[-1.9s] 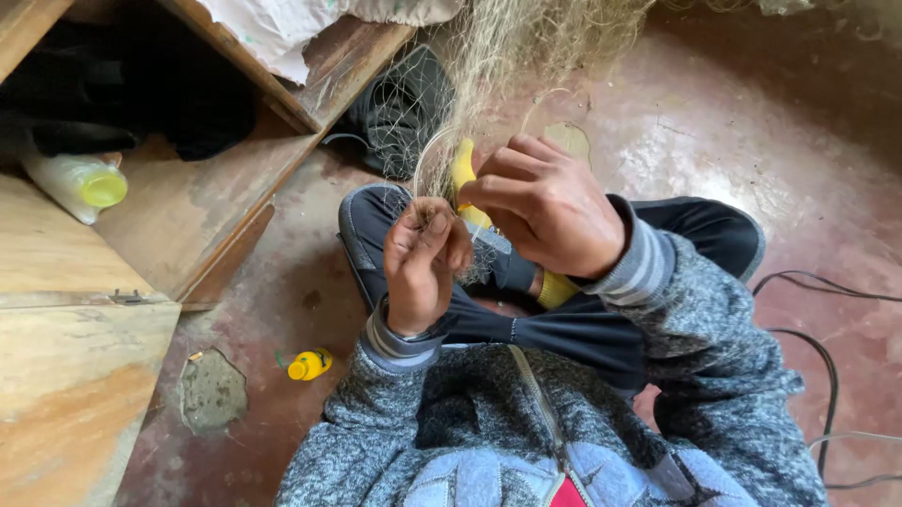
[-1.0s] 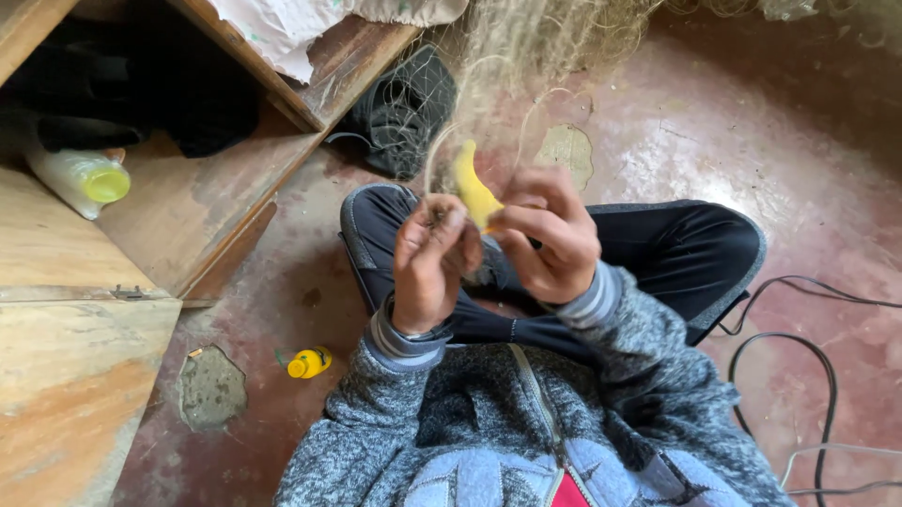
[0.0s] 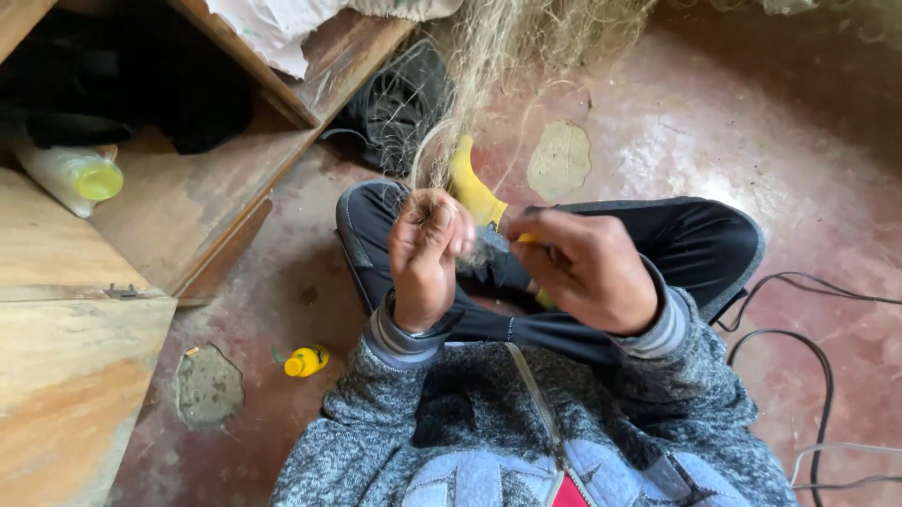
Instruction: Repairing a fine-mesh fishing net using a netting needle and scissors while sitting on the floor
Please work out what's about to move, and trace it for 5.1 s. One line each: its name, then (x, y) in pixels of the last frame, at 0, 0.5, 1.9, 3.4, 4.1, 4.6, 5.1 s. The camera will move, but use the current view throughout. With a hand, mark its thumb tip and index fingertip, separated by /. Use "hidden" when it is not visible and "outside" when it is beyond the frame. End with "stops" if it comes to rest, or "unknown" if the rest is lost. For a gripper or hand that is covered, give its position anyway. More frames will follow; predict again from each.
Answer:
yellow netting needle: (530, 239) (539, 168) (528, 122) (550, 141) (553, 145) (616, 230) (480, 204)
left hand: (446, 209)/(454, 203) (445, 213)/(450, 206) (427, 207)/(436, 213) (444, 223)/(450, 222) (449, 224)/(455, 224) (453, 218)/(459, 210) (471, 213)/(465, 193)
right hand: (517, 244)/(503, 233) (505, 178)/(498, 173) (518, 109)/(506, 111) (528, 125)/(524, 126) (529, 125)/(524, 129) (582, 217)/(578, 219) (487, 201)/(468, 218)

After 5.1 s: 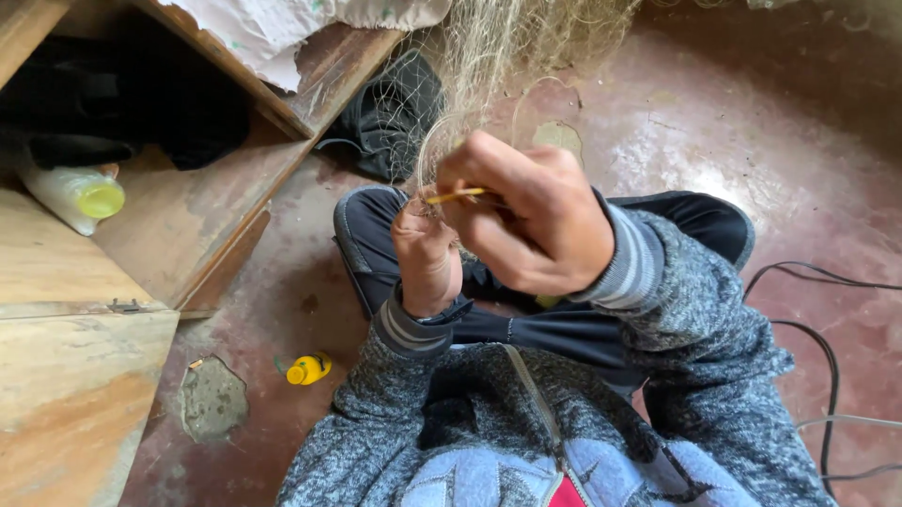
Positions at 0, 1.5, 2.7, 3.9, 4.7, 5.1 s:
yellow netting needle: (459, 194) (482, 180) (525, 194) (531, 184) (543, 181) (543, 173)
fine-mesh fishing net: (472, 77) (461, 67) (477, 70) (456, 63) (469, 61) (479, 62)
left hand: (461, 210)/(455, 191) (440, 181)/(448, 177) (456, 192)/(468, 176) (429, 182)/(452, 186) (437, 190)/(455, 205) (439, 203)/(459, 216)
right hand: (465, 190)/(448, 208) (473, 174)/(467, 177) (507, 204)/(495, 184) (503, 192)/(497, 195) (535, 183)/(519, 188) (546, 184)/(538, 152)

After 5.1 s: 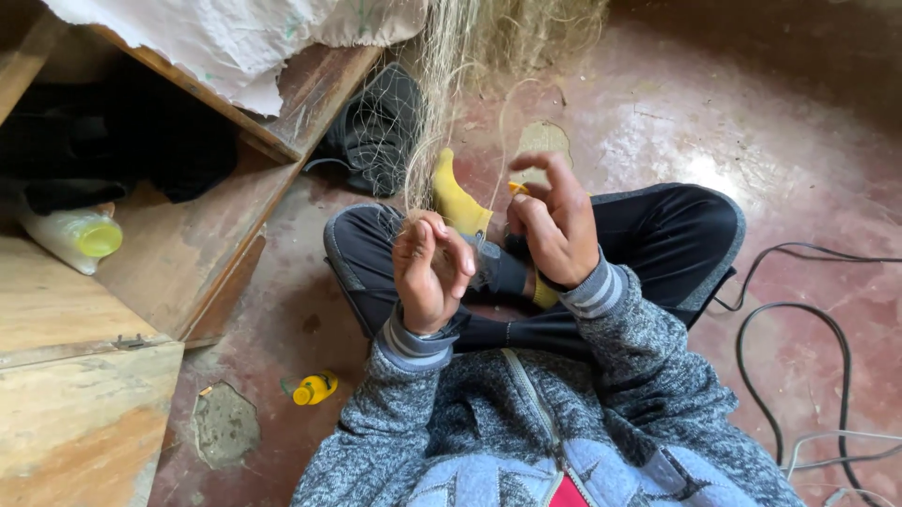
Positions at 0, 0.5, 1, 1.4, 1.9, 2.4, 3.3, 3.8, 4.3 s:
yellow netting needle: (517, 189) (501, 194) (469, 166) (466, 170) hidden hidden hidden (563, 281) (576, 291)
fine-mesh fishing net: (444, 85) (452, 85) (457, 77) (464, 76) (447, 82) (483, 79) (483, 93) (492, 71) (490, 65)
left hand: (418, 225)/(439, 236) (432, 233)/(456, 241) (433, 236)/(461, 246) (439, 233)/(466, 239) (437, 235)/(441, 233) (452, 242)/(472, 241) (464, 213)/(476, 232) (471, 211)/(480, 223) (475, 222)/(479, 211)
right hand: (522, 199)/(510, 167) (509, 201)/(460, 171) (494, 178)/(493, 139) (486, 179)/(449, 142) (413, 383)/(404, 380) (440, 339)/(399, 329) (528, 254)/(525, 219) (568, 304)/(559, 278) (573, 295)/(573, 263)

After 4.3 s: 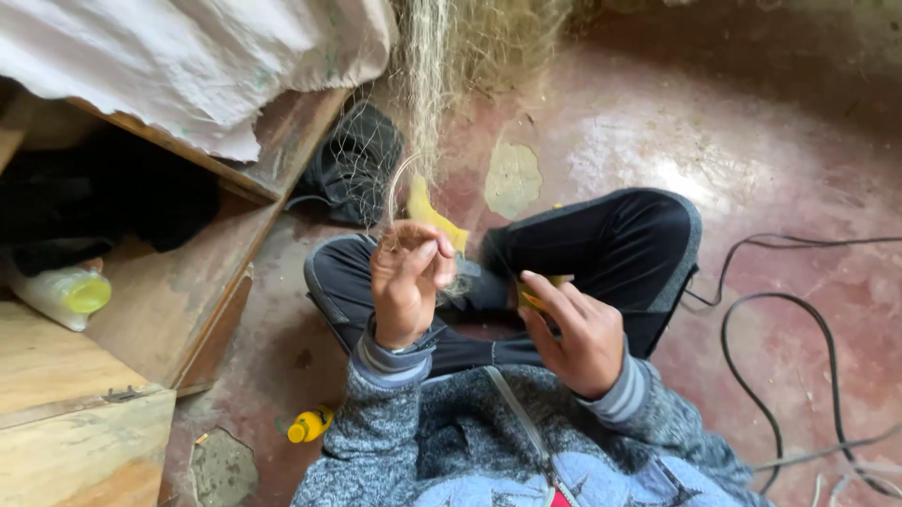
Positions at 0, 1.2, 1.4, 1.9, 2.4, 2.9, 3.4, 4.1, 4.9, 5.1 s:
yellow netting needle: (531, 297) (503, 198) (504, 210) (512, 209) (527, 209) (532, 210) (543, 238) (424, 308) (415, 345) (421, 334)
fine-mesh fishing net: (427, 99) (404, 63) (418, 49) (406, 55) (423, 66) (440, 72) (432, 68) (432, 63) (443, 74) (443, 74)
left hand: (431, 242)/(434, 231) (370, 185)/(380, 180) (387, 184)/(418, 171) (389, 170)/(396, 175) (419, 189)/(419, 190) (442, 188)/(451, 183) (424, 183)/(429, 189) (436, 206)/(446, 208) (465, 221)/(458, 216) (452, 211)/(458, 213)
right hand: (530, 302)/(525, 271) (488, 210)/(484, 209) (487, 213)/(483, 212) (494, 211)/(492, 211) (507, 211)/(505, 212) (514, 206)/(511, 208) (533, 246)/(534, 229) (431, 310)/(420, 290) (427, 350)/(414, 330) (430, 337)/(437, 335)

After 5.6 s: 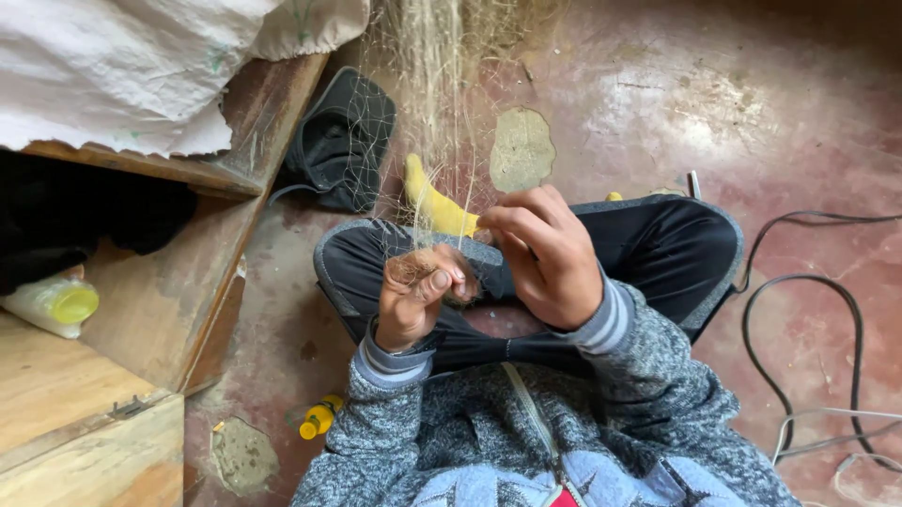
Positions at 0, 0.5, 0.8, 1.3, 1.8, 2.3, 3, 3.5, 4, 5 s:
yellow netting needle: (482, 230) (473, 226) (471, 229) (471, 248) (499, 240) (512, 230) (535, 279) (499, 349) (497, 354) (539, 375)
fine-mesh fishing net: (434, 99) (433, 103) (435, 102) (430, 103) (432, 100) (425, 98) (417, 97) (420, 105) (417, 106) (414, 88)
left hand: (447, 275)/(461, 283) (444, 268)/(458, 278) (447, 272)/(461, 280) (437, 260)/(453, 277) (440, 264)/(456, 279) (435, 267)/(452, 283) (426, 270)/(440, 284) (429, 274)/(441, 288) (428, 283)/(439, 288) (447, 247)/(455, 242)
right hand: (496, 224)/(480, 224) (488, 223)/(475, 220) (487, 224)/(474, 225) (477, 241)/(471, 244) (487, 244)/(482, 206) (527, 229)/(492, 212) (513, 285)/(506, 258) (488, 338)/(472, 344) (483, 350)/(467, 351) (522, 372)/(503, 363)

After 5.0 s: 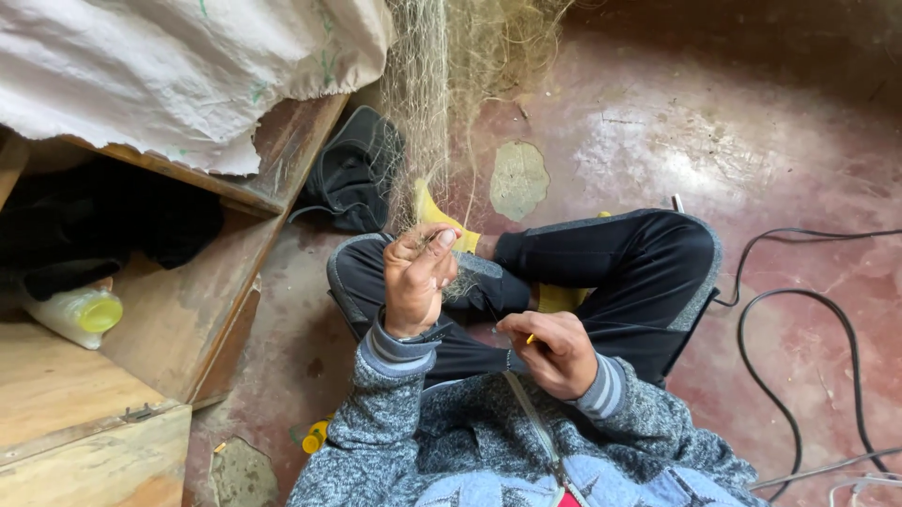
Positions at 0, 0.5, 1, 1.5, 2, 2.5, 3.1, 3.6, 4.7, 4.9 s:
yellow netting needle: (531, 339) (529, 334) (525, 342) (487, 369) (476, 354) (486, 399) (452, 298) (425, 219) (582, 238) (506, 209)
fine-mesh fishing net: (423, 99) (420, 100) (418, 105) (411, 110) (405, 111) (427, 119) (393, 112) stops
left hand: (449, 234)/(456, 229) (440, 230)/(456, 227) (446, 253)/(448, 240) (452, 267)/(435, 254) (429, 245)/(418, 235) (455, 265)/(449, 254) (405, 245)/(418, 244) (403, 240)/(416, 239) (394, 243)/(419, 254) (399, 246)/(421, 253)
right hand: (515, 335)/(499, 331) (513, 328)/(500, 325) (506, 336)/(493, 331) (485, 366)/(463, 355) (468, 360)/(450, 358) (471, 402)/(450, 398) (491, 148)/(464, 151) (424, 212)/(417, 212) (599, 225)/(588, 222) (484, 220)/(470, 206)

